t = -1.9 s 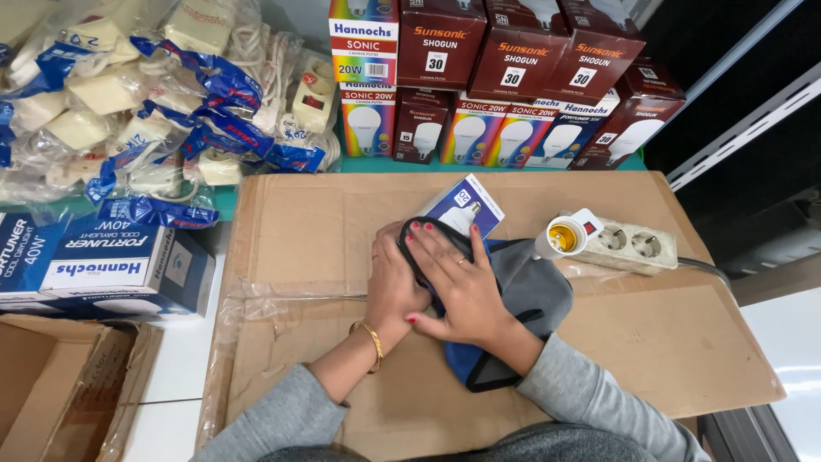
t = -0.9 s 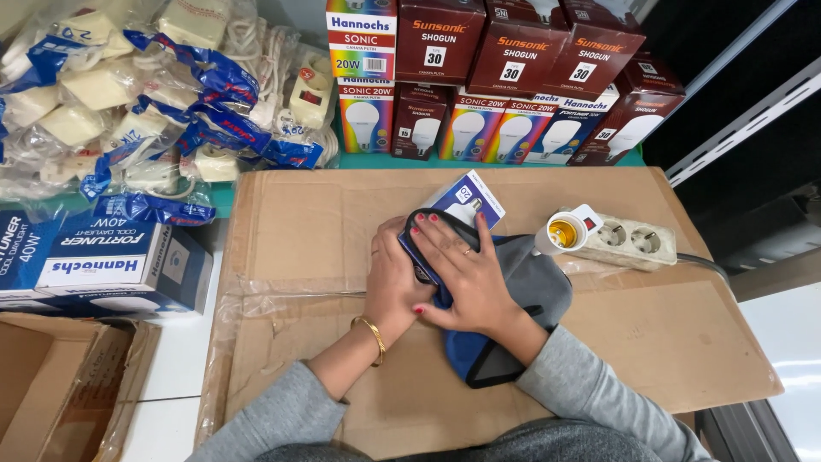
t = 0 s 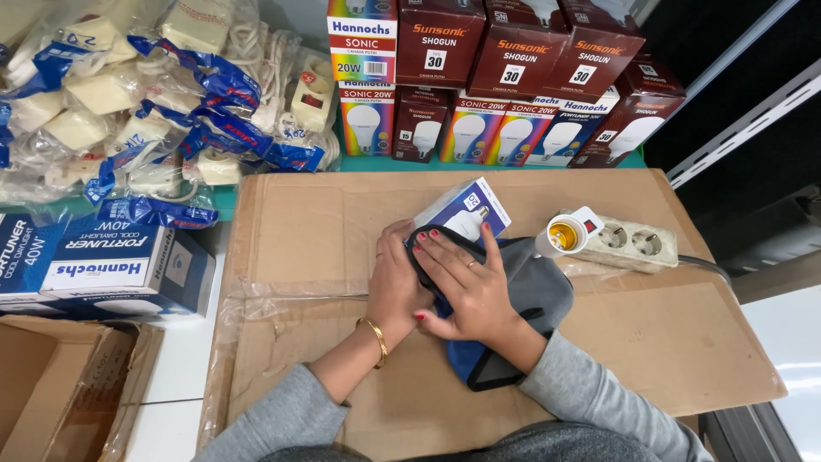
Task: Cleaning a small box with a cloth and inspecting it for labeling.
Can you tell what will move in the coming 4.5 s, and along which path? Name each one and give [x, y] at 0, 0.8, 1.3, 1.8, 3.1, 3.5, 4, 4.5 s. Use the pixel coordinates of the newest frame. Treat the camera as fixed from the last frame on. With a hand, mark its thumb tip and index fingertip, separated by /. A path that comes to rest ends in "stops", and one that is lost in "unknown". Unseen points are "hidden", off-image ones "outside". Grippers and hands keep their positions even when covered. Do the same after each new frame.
right hand: [415, 317]/[414, 252] [405, 325]/[407, 251] [406, 322]/[405, 248] [405, 322]/[406, 249] [426, 315]/[424, 258] [429, 312]/[424, 271] [442, 316]/[429, 278] [444, 324]/[430, 283]

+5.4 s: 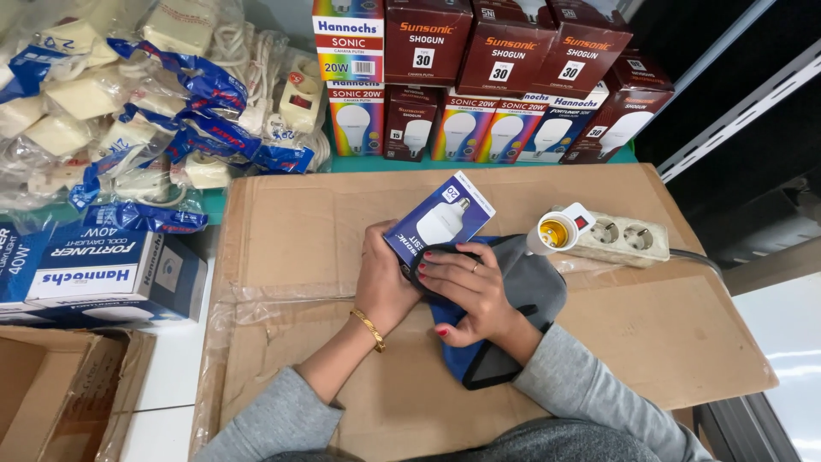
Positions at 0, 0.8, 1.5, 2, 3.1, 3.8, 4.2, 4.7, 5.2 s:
right hand: [435, 334]/[419, 285] [458, 292]/[439, 267] [452, 287]/[434, 264] [452, 279]/[436, 252] [417, 309]/[409, 256] [434, 288]/[422, 248] [427, 303]/[413, 256] [418, 311]/[407, 262] [420, 310]/[409, 258]

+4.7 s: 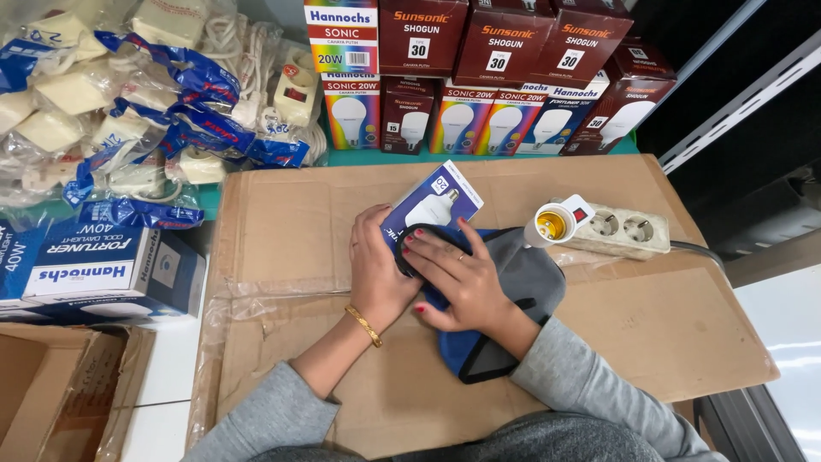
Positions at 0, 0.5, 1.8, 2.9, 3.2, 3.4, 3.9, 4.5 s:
left hand: [416, 258]/[392, 213] [419, 267]/[393, 213] [416, 268]/[396, 217] [422, 276]/[400, 220] [430, 270]/[402, 219] [423, 274]/[402, 219] stops
right hand: [414, 306]/[403, 257] [415, 305]/[405, 253] [410, 307]/[400, 254] [412, 303]/[404, 245] [422, 279]/[422, 218] [407, 305]/[402, 242] [398, 315]/[395, 243] [398, 312]/[395, 241]

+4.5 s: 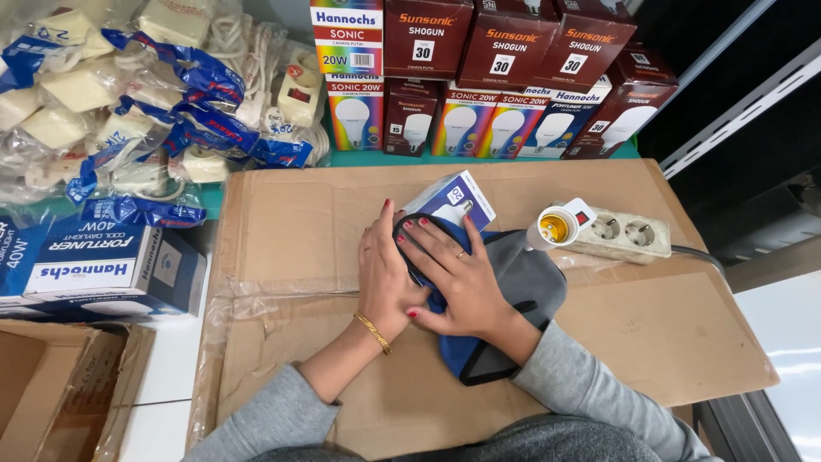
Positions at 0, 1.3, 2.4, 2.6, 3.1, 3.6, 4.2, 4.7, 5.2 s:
blue and white Sunsonic Gesit bulb box: [445, 214] [437, 225] [426, 246] [430, 237] [431, 234] [426, 236] stops
left hand: [424, 277]/[389, 203] [432, 279]/[411, 207] [417, 292]/[403, 228] [413, 294]/[394, 233] [410, 293]/[394, 230] [414, 297]/[396, 226] [412, 290]/[397, 223] stops
right hand: [401, 312]/[398, 241] [431, 262]/[433, 205] [425, 273]/[428, 205] [402, 313]/[396, 240] [402, 308]/[398, 239] [407, 301]/[406, 231] [413, 280]/[417, 219] [407, 287]/[406, 227] [407, 284]/[423, 222]

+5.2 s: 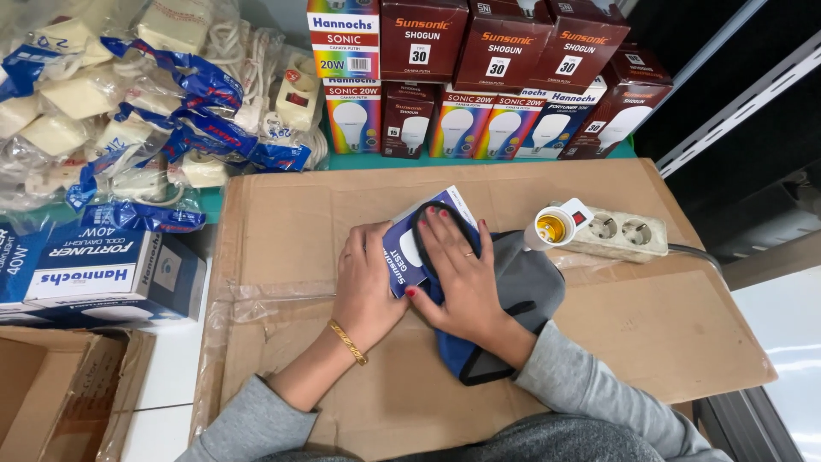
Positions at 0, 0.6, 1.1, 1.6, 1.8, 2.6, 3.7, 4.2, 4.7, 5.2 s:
left hand: [405, 291]/[393, 224] [405, 291]/[391, 222] [405, 288]/[387, 220] [404, 286]/[387, 218] [403, 283]/[387, 216] [403, 283]/[384, 218] [401, 279]/[381, 216] [399, 280]/[379, 215] stops
right hand: [404, 286]/[419, 224] [399, 306]/[403, 236] [401, 303]/[406, 234] [398, 305]/[403, 236] [418, 267]/[427, 208] [398, 311]/[396, 246] [409, 294]/[404, 239] [404, 304]/[398, 246] [410, 296]/[403, 242] [417, 293]/[408, 245]

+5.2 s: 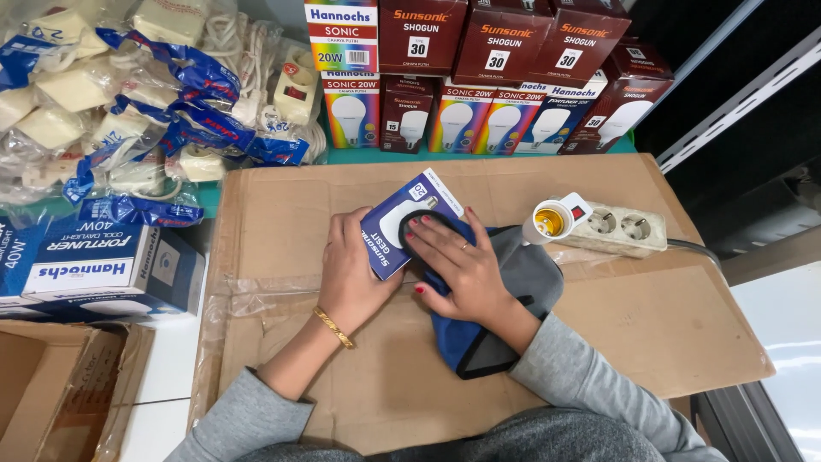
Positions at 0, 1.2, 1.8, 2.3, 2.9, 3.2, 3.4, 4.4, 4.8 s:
blue and white Sunsonic Gesit bulb box: [408, 221] [401, 221] [400, 219] [405, 225] [415, 231] [408, 237] [411, 245] stops
left hand: [398, 270]/[372, 208] [395, 267]/[366, 205] [394, 264]/[364, 205] [409, 269]/[377, 207] [405, 278]/[384, 214] [404, 279]/[373, 210] [417, 282]/[383, 212] [418, 279]/[398, 222] [418, 274]/[393, 228]
right hand: [413, 287]/[405, 239] [436, 248]/[433, 214] [412, 278]/[407, 230] [439, 245]/[459, 193] [455, 246]/[459, 208] [450, 285]/[444, 248] [422, 324]/[420, 282] [409, 311]/[419, 239] [411, 327]/[412, 257]

